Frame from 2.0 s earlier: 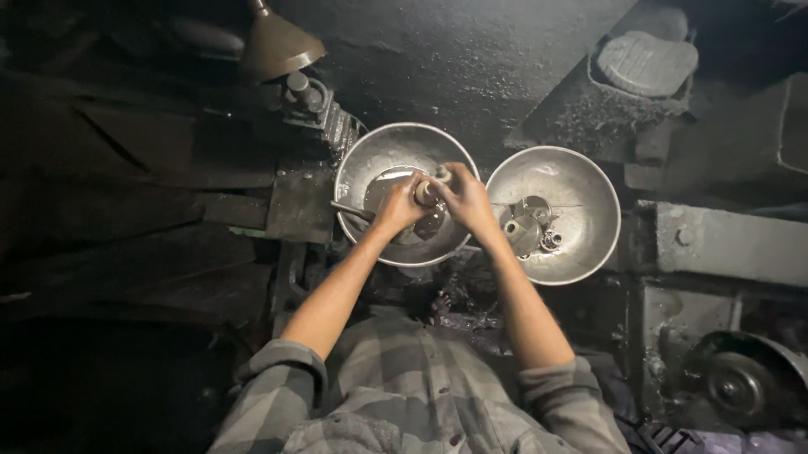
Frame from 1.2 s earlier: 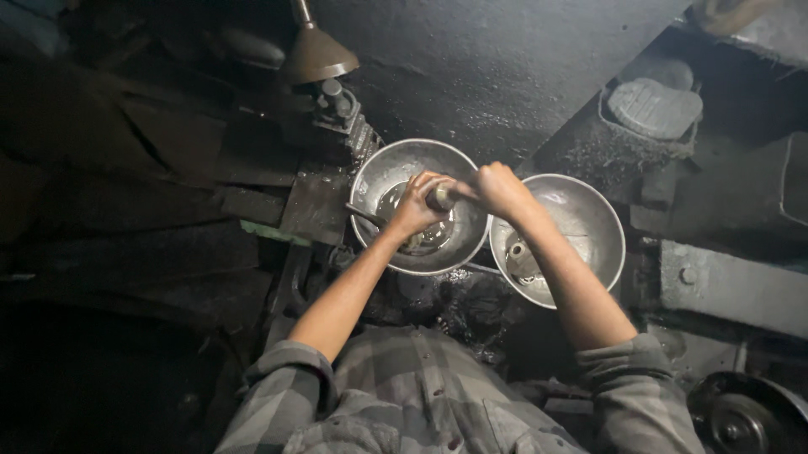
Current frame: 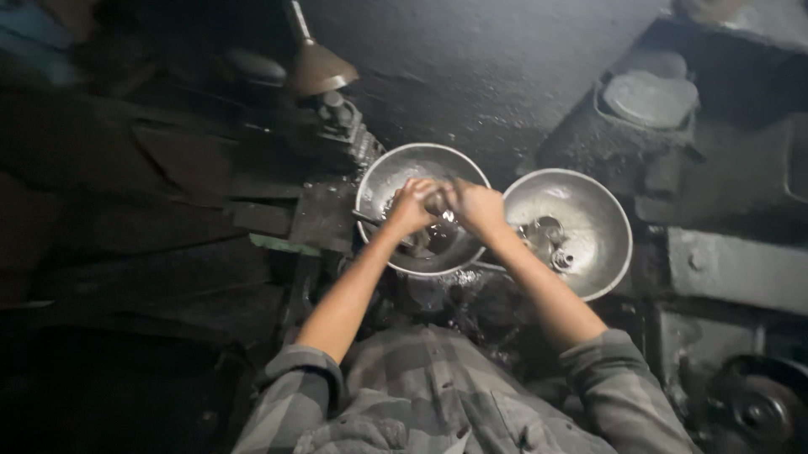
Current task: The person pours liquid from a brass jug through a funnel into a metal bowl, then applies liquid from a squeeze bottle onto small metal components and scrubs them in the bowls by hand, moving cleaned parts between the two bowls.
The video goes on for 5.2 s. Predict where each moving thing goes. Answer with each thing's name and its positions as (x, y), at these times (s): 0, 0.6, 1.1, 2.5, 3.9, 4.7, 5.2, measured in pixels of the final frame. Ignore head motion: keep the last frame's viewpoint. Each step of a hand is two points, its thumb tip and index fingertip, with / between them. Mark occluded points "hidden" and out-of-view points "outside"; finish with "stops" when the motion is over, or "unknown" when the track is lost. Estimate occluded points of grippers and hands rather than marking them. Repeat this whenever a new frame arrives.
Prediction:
plastic squeeze bottle: (434, 202) (439, 190) (613, 234) (528, 155) (462, 166) (496, 170) (481, 168)
bottle nozzle cap: (441, 201) (452, 186) (609, 208) hidden hidden hidden hidden
metal disc with shaft: (533, 242) (533, 242) (549, 247) (465, 219) (439, 214) (441, 219) (445, 220)
left hand: (439, 221)/(445, 184) (455, 212)/(449, 178) (555, 257)/(544, 232) (458, 187)/(482, 200) (427, 183)/(439, 196) (422, 188)/(445, 202) (426, 180)/(464, 192)
right hand: (448, 185)/(459, 190) (487, 177)/(459, 185) (643, 233)/(632, 226) (540, 141)/(542, 122) (474, 146)/(475, 138) (520, 138)/(518, 130) (491, 150)/(489, 144)

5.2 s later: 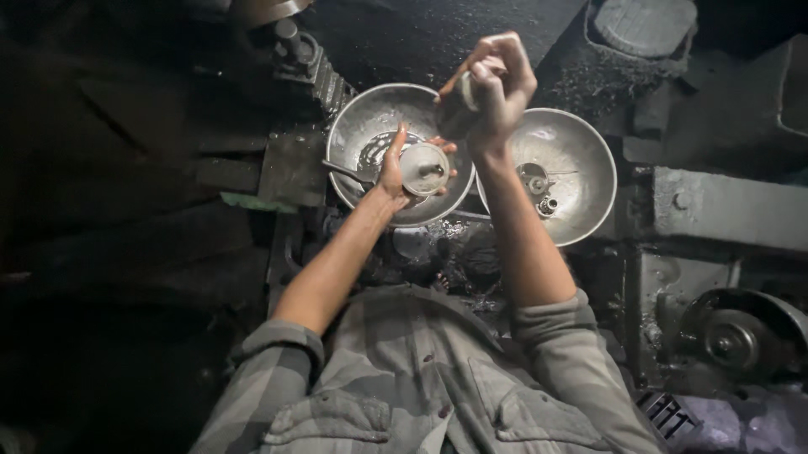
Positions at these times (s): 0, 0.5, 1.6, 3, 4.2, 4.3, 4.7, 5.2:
plastic squeeze bottle: (460, 103) (437, 134) (640, 161) (599, 106) (679, 173) (665, 175) (595, 176) (582, 174)
bottle nozzle cap: hidden hidden hidden hidden (645, 176) (629, 176) (576, 170) (566, 156)
metal disc with shaft: (424, 169) (416, 177) (529, 177) hidden (554, 196) stops
metal disc with shaft: (533, 182) (533, 182) hidden (503, 162) (524, 180) stops
left hand: (401, 122)/(445, 136) (421, 160)/(427, 160) (539, 189)/(542, 153) (511, 125)/(531, 133) (558, 176)/(543, 166) (558, 176)/(547, 167) (551, 174)/(568, 169) (547, 208)/(556, 206)
right hand: (471, 79)/(469, 72) (445, 111)/(440, 103) (684, 144)/(686, 136) (661, 81)/(638, 73) (749, 157)/(742, 153) (736, 160)/(715, 162) (610, 164)/(629, 161) (581, 218)/(577, 214)

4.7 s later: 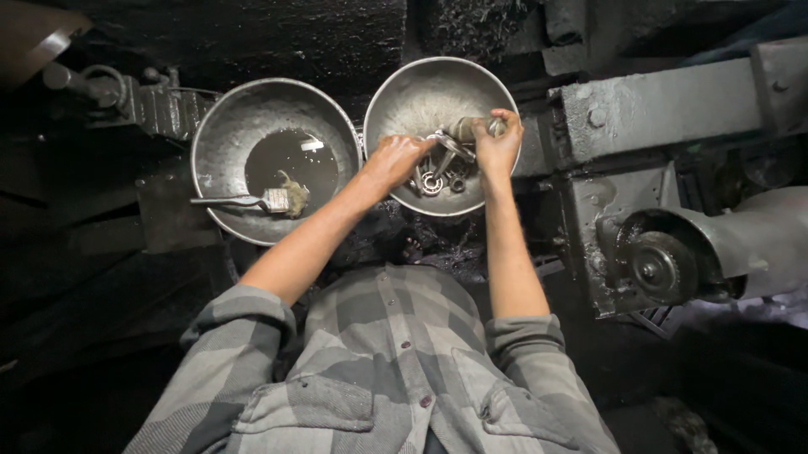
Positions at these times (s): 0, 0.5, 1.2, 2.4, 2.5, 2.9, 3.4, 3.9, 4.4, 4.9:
plastic squeeze bottle: (475, 129) (461, 130) (461, 130) (437, 124) (437, 124) (408, 58) (259, 140) (248, 144) (219, 177) (294, 110)
bottle nozzle cap: (451, 130) (436, 117) (436, 117) (407, 118) (406, 125) (365, 83) hidden hidden hidden hidden
steel ball bearing: (457, 184) (457, 184) (381, 164) (148, 220) (159, 218) (208, 208) (239, 196) (236, 197) (223, 203) (209, 208)
left hand: (418, 147)/(435, 135) (429, 183)/(440, 177) (406, 169)/(407, 144) (211, 201)/(182, 180) (218, 203)/(192, 182) (262, 191)/(241, 175) (281, 180)/(260, 167) (279, 180)/(263, 166) (215, 156)/(262, 150) (264, 191)/(260, 177)
right hand: (475, 118)/(494, 108) (469, 181)/(465, 178) (413, 158)/(410, 155) (428, 154)/(441, 100) (426, 139)/(443, 98) (426, 37)/(415, 5) (262, 99)/(247, 118) (249, 102)/(236, 123) (217, 134)/(208, 149) (321, 70)/(290, 75)

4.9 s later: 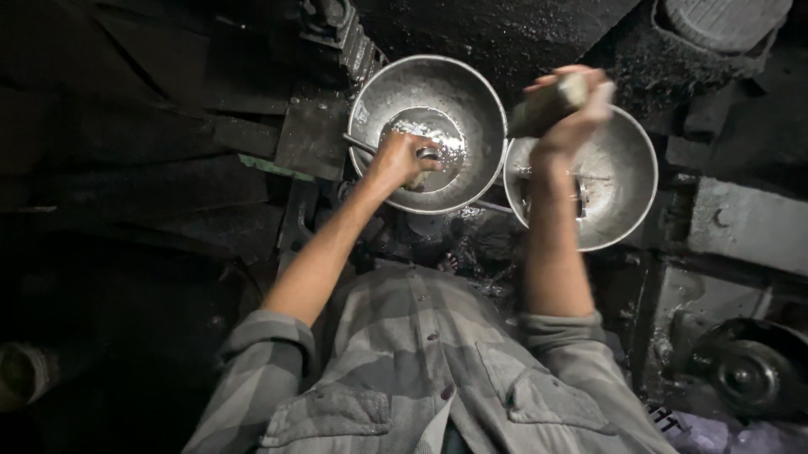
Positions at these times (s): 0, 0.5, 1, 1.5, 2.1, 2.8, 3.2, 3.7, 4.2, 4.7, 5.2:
plastic squeeze bottle: (548, 105) (584, 146) (576, 155) (576, 155) (576, 155) (661, 91) (541, 80) (497, 100) (488, 105) (486, 112) (461, 115)
bottle nozzle cap: hidden (551, 159) (543, 151) (543, 151) (543, 151) (604, 86) (491, 91) (464, 117) hidden hidden hidden
steel ball bearing: (427, 155) (415, 91) (464, 95) (392, 48) (396, 127) (416, 140) (440, 153) (439, 152) (437, 153) (435, 151) (427, 151)
left hand: (439, 159)/(436, 146) (418, 99)/(416, 73) (465, 109)/(458, 60) (397, 55)/outside (398, 127)/(383, 106) (421, 140)/(407, 124) (445, 153)/(431, 137) (444, 153)/(431, 139) (444, 152)/(431, 139) (434, 138)/(440, 144) (432, 126)/(439, 114)
right hand: (603, 83)/(562, 75) (630, 118)/(604, 109) (494, 91)/(491, 46) (519, 147)/(532, 128) (595, 140)/(596, 115) (704, 89)/(688, 69) (591, 59)/(560, 51) (542, 74)/(513, 76) (529, 77)/(502, 83) (525, 87)/(497, 90) (501, 82)/(468, 94)

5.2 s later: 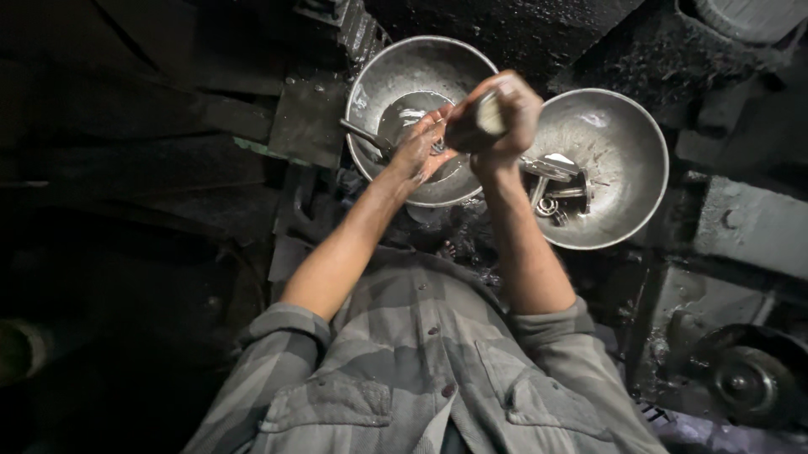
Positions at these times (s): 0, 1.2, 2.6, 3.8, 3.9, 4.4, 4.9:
plastic squeeze bottle: (476, 124) (596, 152) (616, 146) (504, 111) (503, 113) (470, 141) (618, 147)
steel ball bearing: (437, 146) (419, 105) (418, 130) (450, 148) (449, 148) (442, 119) (429, 58)
left hand: (444, 121)/(452, 108) (426, 108)/(427, 88) (423, 130)/(410, 105) (455, 149)/(445, 132) (453, 144)/(446, 131) (451, 125)/(466, 134) (431, 70)/(477, 8)
right hand: (519, 88)/(484, 98) (608, 137)/(619, 141) (614, 159)/(628, 126) (560, 90)/(517, 89) (556, 91)/(514, 91) (526, 115)/(478, 116) (666, 120)/(644, 128)

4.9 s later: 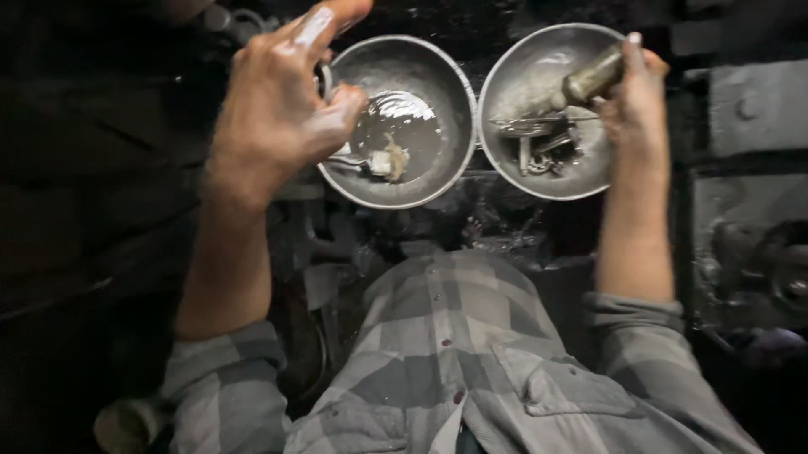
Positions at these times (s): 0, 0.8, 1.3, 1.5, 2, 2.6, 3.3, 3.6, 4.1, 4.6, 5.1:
plastic squeeze bottle: (593, 77) (579, 102) (579, 102) (579, 102) (579, 102) (579, 102) (579, 102) (579, 102) (579, 102) (579, 102) (590, 95)
steel ball bearing: (323, 82) (234, 25) (268, 1) (356, 45) (466, 99) (519, 109) (521, 108) hidden hidden hidden (544, 110)
steel ball bearing: (538, 163) (538, 163) (538, 163) (538, 163) (537, 167) (535, 172) (591, 156) (568, 146) (508, 84) (381, 37) (405, 119)
left hand: (333, 91)/(348, 17) (269, 38)/(254, 7) (310, 11)/outside (329, 85)/(321, 44) (496, 101)/(480, 103) (519, 111)/(536, 106) (532, 107)/(538, 95) (547, 140)/(550, 126) (506, 111)/(491, 37) (387, 52)/outside (412, 124)/(381, 79)
right hand: (634, 32)/(614, 48) (610, 91)/(621, 82) (596, 127)/(600, 118) (600, 138)/(602, 131) (528, 177)/(535, 172) (530, 184)/(542, 183) (612, 152)/(590, 149) (591, 138)/(563, 141) (550, 79)/outside (508, 107)/(490, 85) (596, 116)/(602, 70)

